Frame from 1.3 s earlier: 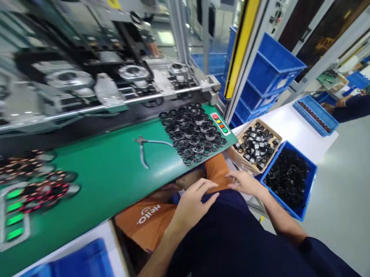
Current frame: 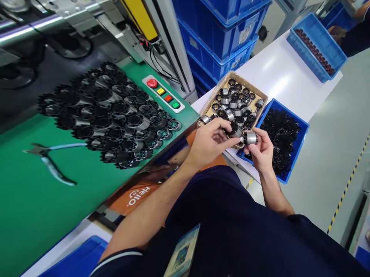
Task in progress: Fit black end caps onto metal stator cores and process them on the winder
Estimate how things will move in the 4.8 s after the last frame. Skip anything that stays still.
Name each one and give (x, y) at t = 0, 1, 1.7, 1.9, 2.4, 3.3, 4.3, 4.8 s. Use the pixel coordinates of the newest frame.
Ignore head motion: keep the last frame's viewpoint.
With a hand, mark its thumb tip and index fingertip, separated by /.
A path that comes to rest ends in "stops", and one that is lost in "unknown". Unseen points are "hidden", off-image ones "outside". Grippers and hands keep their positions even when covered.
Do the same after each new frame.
black-capped metal stator core: (234, 130) outside outside outside (39, 228) outside outside outside
black-capped metal stator core: (250, 138) (186, 117) (194, 110) (188, 108) (184, 115) outside outside outside
left hand: (240, 140)/(231, 134) (26, 241)/outside outside outside (56, 218)/(40, 215) outside outside outside
right hand: (247, 145)/(249, 131) (188, 120)/(196, 102) (191, 113)/(201, 99) (190, 112)/(198, 97) (187, 116)/(195, 106) outside outside (39, 13)/outside

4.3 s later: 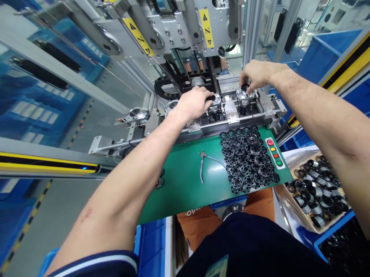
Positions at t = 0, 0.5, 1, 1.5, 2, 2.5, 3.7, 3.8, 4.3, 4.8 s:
black-capped metal stator core: (245, 88) (245, 97) hidden hidden hidden hidden (246, 91) stops
black-capped metal stator core: hidden hidden hidden (300, 190) (314, 200) (306, 227) (175, 193) (174, 194) (185, 198) (121, 104)
black-capped metal stator core: hidden hidden hidden (312, 184) (345, 203) (319, 220) (299, 175) (300, 174) (295, 173) (183, 99)
left hand: (213, 106)/(214, 93) (221, 111)/(214, 98) (310, 211)/(306, 199) (304, 195)/(301, 189) (320, 206)/(310, 200) (316, 246)/(297, 209) (180, 197)/(170, 189) (181, 197)/(169, 189) (186, 198)/(183, 190) (133, 114)/(121, 101)
right hand: (236, 89)/(246, 84) (249, 108)/(239, 91) (335, 182)/(328, 169) (314, 190)/(304, 180) (336, 208)/(341, 194) (324, 241)/(314, 204) (293, 177)/(299, 169) (291, 177)/(300, 169) (289, 173)/(294, 165) (185, 111)/(177, 95)

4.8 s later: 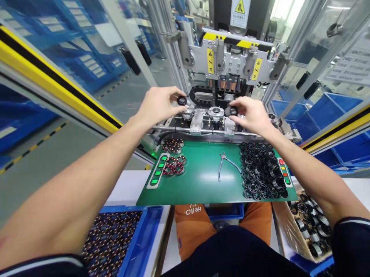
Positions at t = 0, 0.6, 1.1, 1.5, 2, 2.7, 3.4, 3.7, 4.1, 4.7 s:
light blue cutting pliers: (224, 161) (224, 161) (224, 161) (224, 161) (224, 161) (221, 166) (173, 184) stops
black-capped metal stator core: (182, 101) (186, 105) (187, 107) (188, 109) (186, 110) (187, 108) (187, 108) (187, 108) hidden hidden
black-capped metal stator core: (233, 111) (218, 108) (218, 107) (216, 112) (213, 112) (217, 111) (217, 111) (217, 111) hidden hidden
right hand: (231, 119)/(229, 107) (219, 113)/(216, 106) (217, 112)/(216, 105) (215, 122)/(214, 105) (210, 120)/(213, 107) (273, 123)/(274, 114) (290, 183)/(286, 175) (280, 182)/(283, 177) (313, 218)/(315, 212) (331, 216)/(333, 216)

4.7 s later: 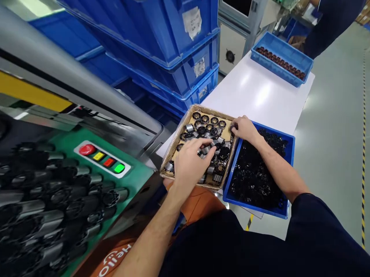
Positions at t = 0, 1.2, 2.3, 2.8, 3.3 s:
bunch of black-capped stator cores: (234, 128) (232, 124) (231, 120) (232, 124) (231, 121)
left hand: (212, 144)/(212, 139) (233, 138)/(230, 129) (138, 253)/(138, 253) (139, 251)/(140, 252) (147, 245)/(146, 247)
right hand: (230, 128)/(232, 125) (231, 125)/(227, 120) (227, 124)/(227, 119) (235, 130)/(228, 126) (228, 119)/(233, 125)

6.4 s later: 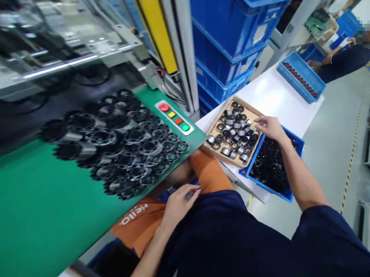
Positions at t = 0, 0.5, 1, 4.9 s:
bunch of black-capped stator cores: (237, 107) (239, 109) (236, 109) (82, 135)
left hand: (197, 188)/(198, 190) (238, 131)/(238, 126) (204, 185)/(202, 188) unknown
right hand: (249, 124)/(251, 122) (240, 114)/(235, 107) (240, 116)/(232, 116) (89, 132)/(101, 143)

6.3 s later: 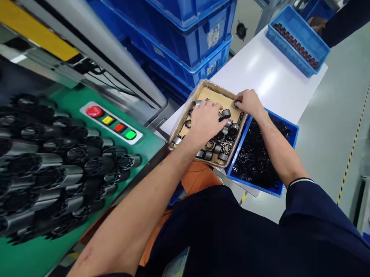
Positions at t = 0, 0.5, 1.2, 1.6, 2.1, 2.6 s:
black-capped metal stator core: (238, 102) (231, 112) (236, 105) (235, 110) (233, 110) hidden
black-capped metal stator core: (225, 115) (225, 110) (224, 103) (224, 103) (227, 104) hidden
right hand: (238, 105)/(234, 102) (228, 116)/(228, 115) (225, 125)/(223, 123) (232, 114)/(230, 108) (236, 111)/(226, 111) (236, 111)/(226, 109)

